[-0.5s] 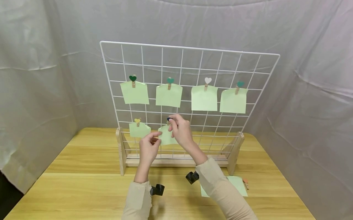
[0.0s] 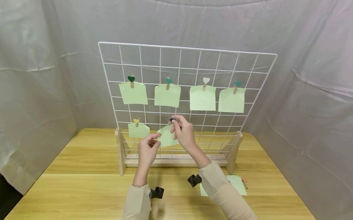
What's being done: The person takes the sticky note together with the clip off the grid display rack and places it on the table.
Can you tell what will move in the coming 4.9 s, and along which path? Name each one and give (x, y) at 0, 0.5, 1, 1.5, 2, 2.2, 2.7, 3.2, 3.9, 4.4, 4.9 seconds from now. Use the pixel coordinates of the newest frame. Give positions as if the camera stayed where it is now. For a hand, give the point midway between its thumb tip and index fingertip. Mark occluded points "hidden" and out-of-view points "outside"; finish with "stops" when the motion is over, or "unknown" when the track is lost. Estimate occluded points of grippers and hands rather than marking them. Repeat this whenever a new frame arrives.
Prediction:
light green sticky note: (168, 136) (169, 140) (169, 146) (171, 156) (175, 161) (176, 163) (178, 168) (180, 173) (182, 179) (184, 182) (185, 181)
blue heart clothespin: (172, 122) (177, 127) (179, 134) (183, 143) (187, 150) (189, 152) (192, 159) (195, 168) (195, 178) (196, 182) (195, 182)
left hand: (161, 138) (162, 143) (161, 148) (163, 157) (167, 161) (168, 162) (170, 167) (173, 172) (176, 177) (177, 181) (178, 180)
right hand: (173, 119) (178, 124) (181, 131) (185, 141) (189, 147) (191, 149) (194, 157) (197, 165) (196, 174) (196, 178) (196, 179)

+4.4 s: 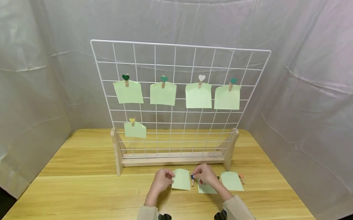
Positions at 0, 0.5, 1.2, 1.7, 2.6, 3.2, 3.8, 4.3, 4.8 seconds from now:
left hand: (174, 179) (175, 178) (176, 177) (174, 172) (165, 162) (159, 157) (154, 151) (146, 146) (139, 142)
right hand: (194, 176) (193, 177) (195, 177) (190, 169) (177, 158) (169, 152) (162, 145) (157, 138) (150, 133)

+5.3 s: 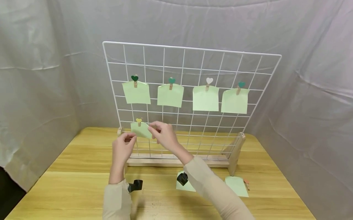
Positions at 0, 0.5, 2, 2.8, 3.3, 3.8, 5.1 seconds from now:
yellow heart clothespin: (139, 122) (139, 122) (139, 122) (139, 122) (138, 123) (138, 123) (149, 124)
left hand: (136, 136) (130, 131) (132, 130) (134, 131) (134, 131) (133, 130) (133, 136)
right hand: (149, 127) (143, 122) (141, 119) (140, 120) (140, 120) (141, 119) (151, 122)

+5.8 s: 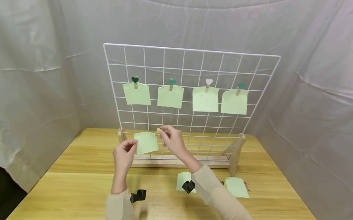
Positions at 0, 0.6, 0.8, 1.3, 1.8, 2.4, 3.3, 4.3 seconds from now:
light green sticky note: (146, 142) (152, 147) (153, 149) (155, 152) (156, 156) (157, 160) (157, 167) (160, 177)
yellow heart clothespin: (158, 132) (164, 140) (165, 142) (168, 146) (171, 151) (172, 155) (173, 162) (173, 176)
left hand: (138, 143) (144, 148) (145, 149) (146, 152) (147, 156) (148, 159) (150, 165) (153, 174)
right hand: (160, 130) (166, 138) (168, 140) (171, 145) (173, 150) (175, 153) (176, 159) (175, 172)

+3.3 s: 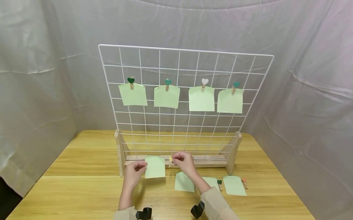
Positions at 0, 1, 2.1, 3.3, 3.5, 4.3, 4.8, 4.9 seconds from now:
light green sticky note: (155, 167) (158, 177) stops
yellow heart clothespin: (170, 162) (171, 176) stops
left hand: (148, 166) (151, 174) (150, 178) (149, 169) (149, 165) (148, 154) (146, 147) (145, 146)
right hand: (173, 159) (173, 172) (173, 174) (168, 168) (168, 166) (163, 155) (158, 144) (157, 142)

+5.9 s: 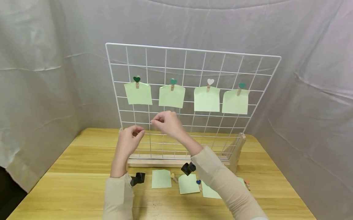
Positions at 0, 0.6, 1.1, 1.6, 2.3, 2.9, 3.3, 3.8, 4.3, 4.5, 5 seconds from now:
light green sticky note: (138, 94) (138, 94) (138, 94) (138, 94) (138, 94) (138, 94) (138, 94) (138, 94) (138, 96) (139, 97) (142, 108)
dark green heart clothespin: (137, 82) (137, 82) (137, 82) (137, 82) (137, 81) (137, 82) (137, 81) (137, 81) (136, 76) (139, 74) (146, 92)
left hand: (145, 130) (140, 115) (128, 99) (130, 93) (131, 95) (131, 95) (131, 95) (131, 95) (130, 97) (131, 99) (135, 110)
right hand: (153, 122) (149, 99) (139, 83) (137, 79) (138, 76) (138, 78) (138, 79) (137, 78) (138, 73) (141, 72) (150, 90)

